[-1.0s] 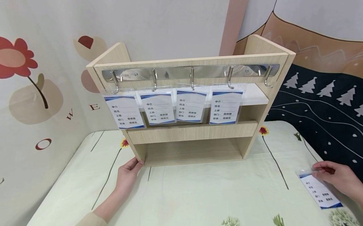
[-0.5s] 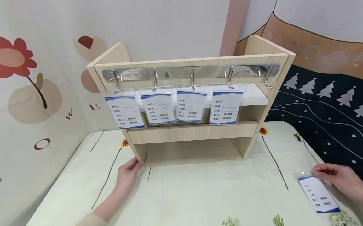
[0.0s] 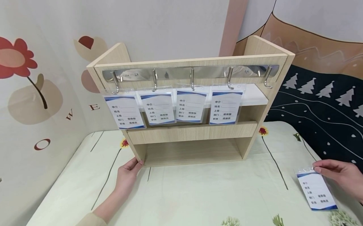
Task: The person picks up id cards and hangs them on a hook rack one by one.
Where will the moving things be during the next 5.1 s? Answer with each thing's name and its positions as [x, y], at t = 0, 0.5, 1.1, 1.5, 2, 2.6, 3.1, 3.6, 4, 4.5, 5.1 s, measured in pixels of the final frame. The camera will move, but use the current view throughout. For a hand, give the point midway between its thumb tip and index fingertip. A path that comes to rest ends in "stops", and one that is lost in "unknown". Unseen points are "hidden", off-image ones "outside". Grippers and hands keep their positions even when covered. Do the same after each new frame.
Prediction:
blue and white ID card in clear holder: [316, 190] [312, 177] [305, 160] [298, 150] [288, 137] [278, 123] [272, 116] [266, 110] [266, 110] [266, 111] [270, 114]
right hand: [311, 167] [311, 157] [311, 139] [307, 130] [298, 115] [291, 102] [287, 94] [282, 89] [281, 88] stops

